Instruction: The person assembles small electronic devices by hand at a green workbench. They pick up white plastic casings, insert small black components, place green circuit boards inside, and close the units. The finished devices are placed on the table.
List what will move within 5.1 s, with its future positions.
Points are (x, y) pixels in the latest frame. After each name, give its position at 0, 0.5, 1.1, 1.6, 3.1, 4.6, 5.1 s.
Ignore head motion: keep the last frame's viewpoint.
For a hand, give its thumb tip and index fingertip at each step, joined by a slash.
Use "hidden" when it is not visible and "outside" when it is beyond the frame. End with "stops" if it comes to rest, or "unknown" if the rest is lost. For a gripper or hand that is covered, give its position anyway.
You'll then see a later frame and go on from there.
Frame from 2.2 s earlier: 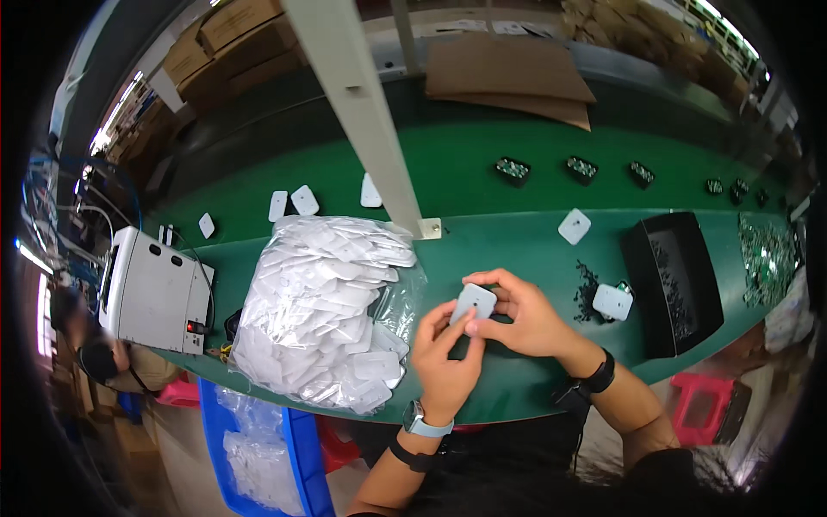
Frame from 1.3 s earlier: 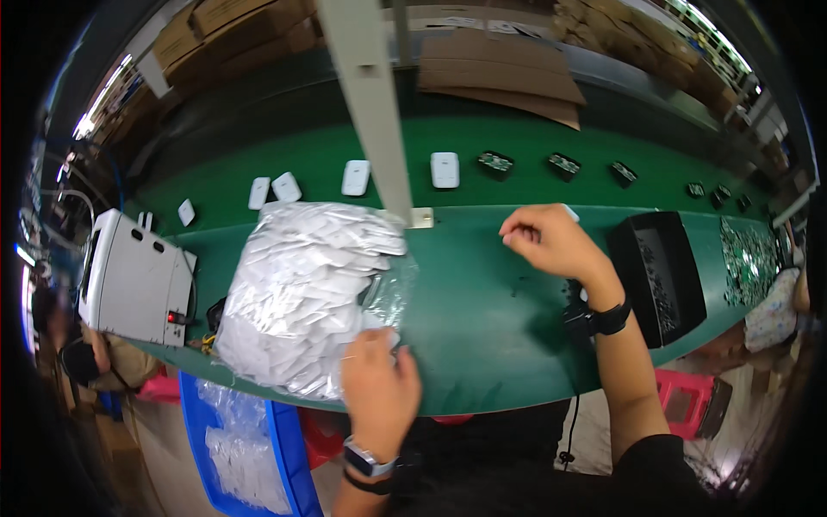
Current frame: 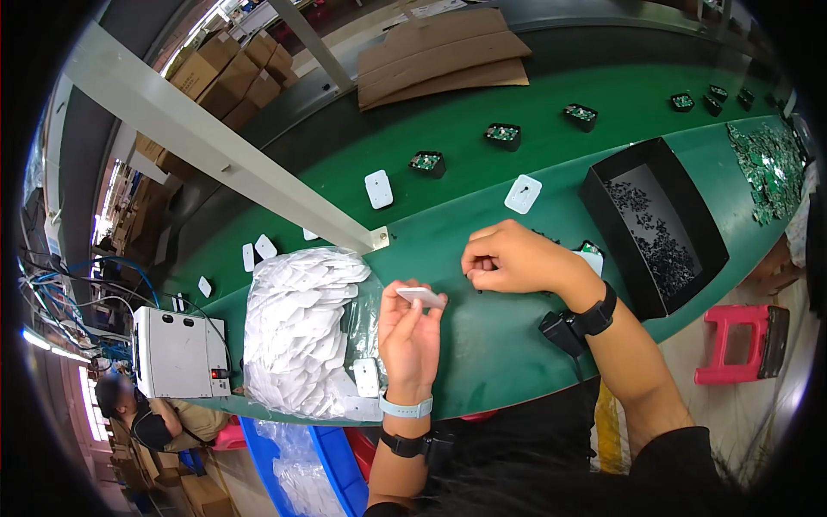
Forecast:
white plastic lid: (420, 296) (429, 290) (440, 295) (429, 292) (435, 302) (428, 284) (446, 287)
black housing with circuit board: (428, 164) (428, 164) (428, 164) (428, 164) (428, 164) (475, 273) (464, 280)
small black component: hidden (450, 295) (445, 288) (430, 289) (433, 301) (426, 278) hidden
left hand: (414, 303)/(403, 289) (431, 312)/(430, 303) (454, 312)/(411, 278) (448, 309)/(411, 281) (436, 305)/(426, 287) (411, 291)/(428, 268) (443, 301)/(444, 277)
right hand: (478, 279)/(476, 276) (461, 297)/(456, 293) (455, 291)/(456, 284) (443, 294)/(443, 287) (444, 306)/(436, 286) (478, 262)/(468, 244) (465, 283)/(467, 257)

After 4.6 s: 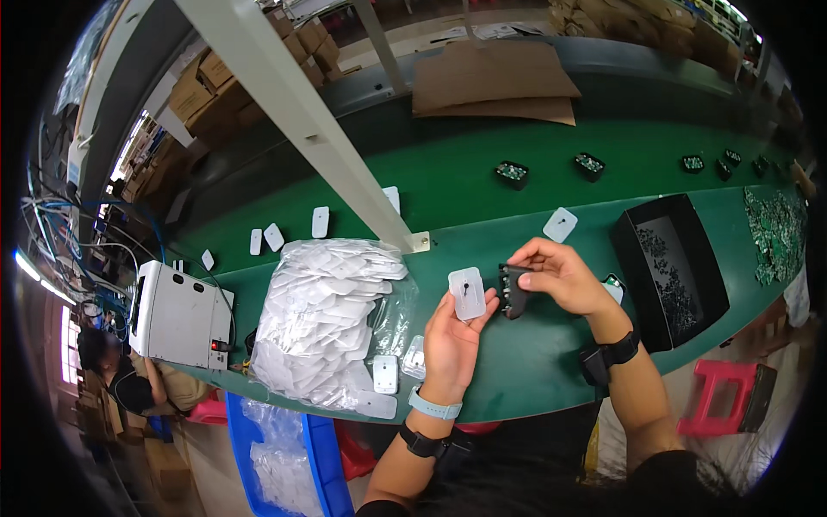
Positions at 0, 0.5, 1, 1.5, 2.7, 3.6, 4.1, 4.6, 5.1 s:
white plastic lid: (467, 293) (485, 296) (488, 294) (482, 296) (485, 299) (485, 302) (460, 221) (413, 208) (413, 208)
black housing with circuit board: (514, 290) (507, 291) (502, 292) (502, 297) (500, 300) (501, 296) hidden hidden hidden
left hand: (451, 297)/(467, 278) (480, 311)/(482, 289) (489, 320)/(486, 297) (481, 319)/(477, 295) (488, 325)/(483, 302) (497, 324)/(483, 303) (510, 323)/(480, 296) (520, 329)/(507, 310) (435, 371)/(420, 356)
right hand: (520, 279)/(512, 262) (505, 296)/(510, 273) (503, 304)/(498, 279) (507, 301)/(500, 279) (502, 310)/(497, 284) (502, 309)/(495, 284) (467, 225)/(459, 199) (437, 195)/(438, 172) (526, 308)/(518, 304)

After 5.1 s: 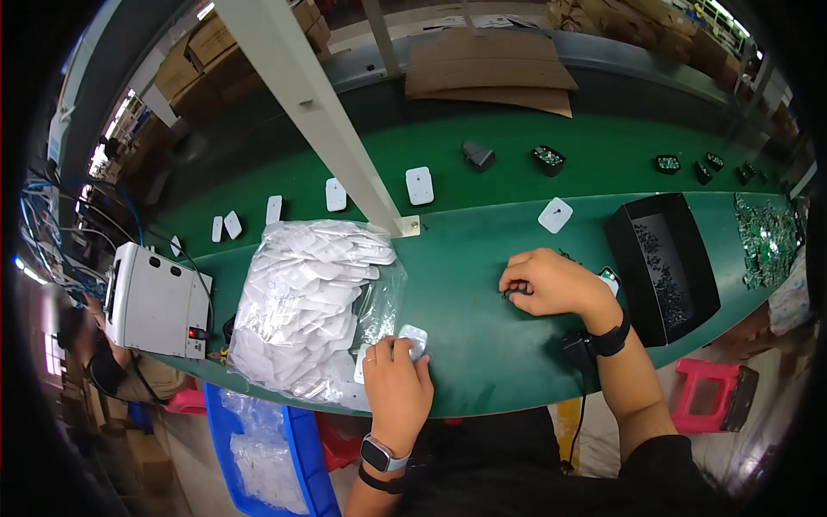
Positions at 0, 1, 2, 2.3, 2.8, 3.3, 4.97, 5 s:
white plastic lid: (411, 343) (438, 281) (494, 319) (497, 322) (459, 307) (465, 304) (471, 302) (472, 303)
left hand: (424, 359)/(408, 343) (443, 290)/(418, 268) (505, 346)/(477, 309) (517, 348)/(487, 311) (472, 323)/(459, 283) (481, 310)/(461, 278) (467, 312)/(465, 294) (471, 314)/(469, 296)
right hand: (520, 295)/(512, 291) (542, 256)/(536, 252) (471, 250)/(476, 246) (449, 211)/(454, 209) (575, 258)/(573, 254) (571, 250)/(576, 250) (500, 306)/(501, 295) (500, 306)/(501, 296)

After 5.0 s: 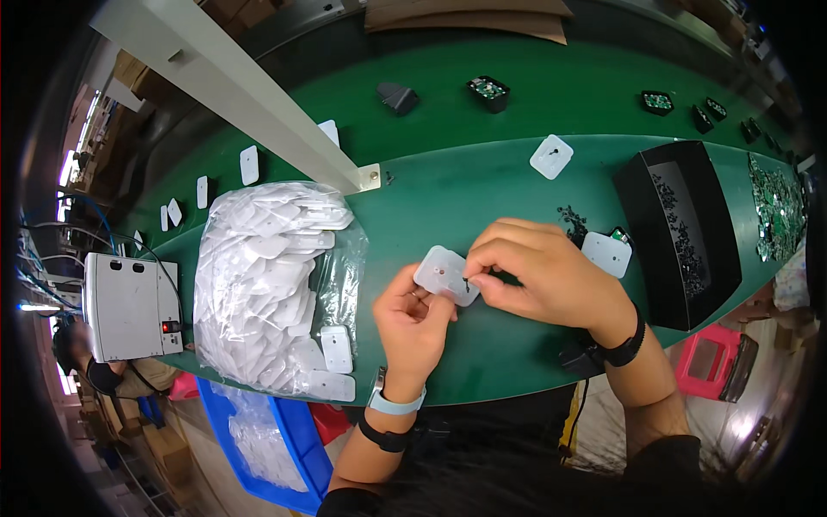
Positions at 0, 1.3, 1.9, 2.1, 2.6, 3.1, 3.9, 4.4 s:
white plastic lid: (447, 275) (466, 275) (427, 253) (408, 253) (403, 253) (400, 243) (380, 238) (416, 235)
black housing with circuit board: (398, 98) (398, 98) (398, 98) (381, 103) (474, 137) (501, 194) (444, 254) (441, 235)
small black component: (467, 282) (472, 275) (428, 246) (407, 245) (404, 245) (400, 235) (377, 231) hidden
left hand: (447, 288)/(444, 264) (467, 283)/(472, 277) (423, 257)/(437, 249) (404, 256)/(415, 249) (402, 259)/(412, 251) (375, 255)/(399, 233) (364, 256)/(376, 219) (424, 266)/(408, 232)
right hand: (481, 283)/(481, 271) (482, 281)/(466, 250) (430, 117)/(414, 72) (375, 121)/(398, 91) (456, 162)/(463, 121) (522, 163)/(494, 170) (462, 252)/(453, 228) (438, 264)/(440, 214)

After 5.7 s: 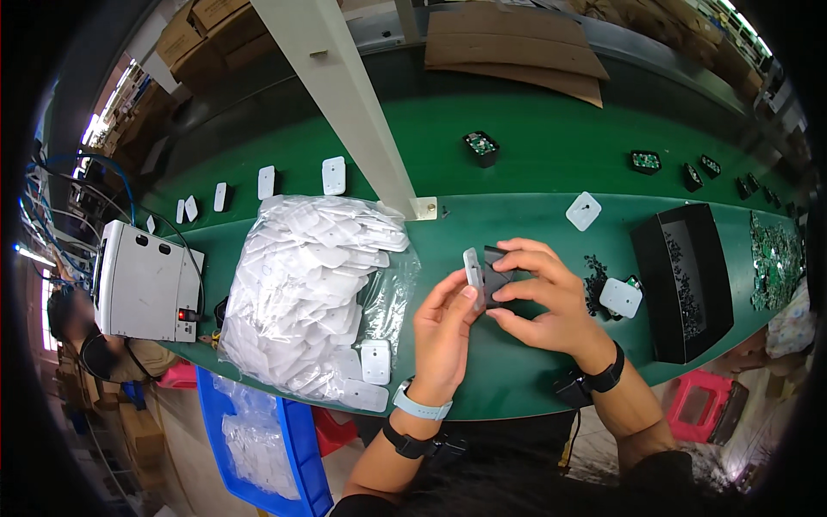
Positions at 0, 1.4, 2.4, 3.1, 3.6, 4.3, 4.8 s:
white plastic lid: (474, 279) (497, 291) (530, 160) (501, 157) stops
black housing with circuit board: (499, 277) (520, 285) hidden hidden hidden hidden hidden
white plastic lid: (376, 361) (376, 361) (376, 361) (379, 354) (383, 353) (375, 337) (490, 272)
small black component: hidden hidden hidden hidden hidden (498, 295) (497, 266)
left hand: (469, 292)/(470, 268) (505, 318)/(496, 294) (506, 307)/(500, 298) (394, 346)/(382, 338) (394, 360)/(381, 339) (386, 336)/(372, 315) (492, 285)/(478, 257)
right hand: (499, 310)/(504, 295) (512, 313)/(502, 261) (532, 159)/(529, 142) (593, 252)/(594, 254) (528, 264)/(529, 260) (501, 288)/(502, 288) (506, 272)/(512, 267)

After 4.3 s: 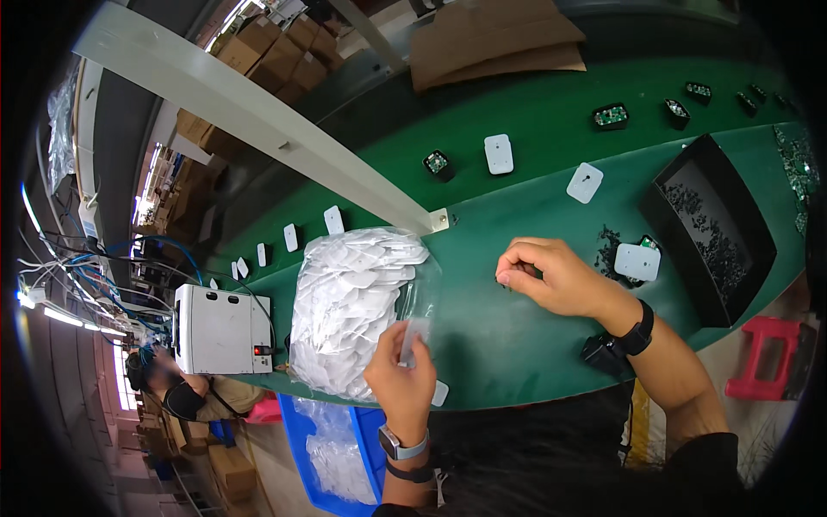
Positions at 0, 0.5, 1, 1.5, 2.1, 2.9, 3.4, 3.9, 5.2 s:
white plastic lid: (410, 341) (499, 265) (497, 266) (496, 265) (492, 270) (458, 269) (465, 266) (480, 259) (503, 164)
black housing with circuit board: (438, 165) (438, 165) (438, 165) (438, 165) (438, 165) (454, 176) (467, 184) (503, 257) hidden
small black component: (504, 286) (500, 259) hidden hidden hidden (458, 264) (466, 262) (478, 253) hidden
left hand: (418, 339)/(403, 323) (503, 277)/(487, 254) (501, 282)/(486, 257) (494, 282)/(483, 258) (484, 277)/(482, 257) (457, 274)/(459, 264) (467, 270)/(470, 255) (466, 267)/(476, 245) (516, 273)/(497, 257)
right hand: (503, 279)/(508, 278) (510, 263)/(514, 257) (509, 267)/(514, 258) (509, 278)/(514, 264) (499, 266)/(499, 254) (427, 190)/(418, 175) (485, 189)/(475, 155) (508, 260)/(504, 237) (508, 166)/(500, 145)

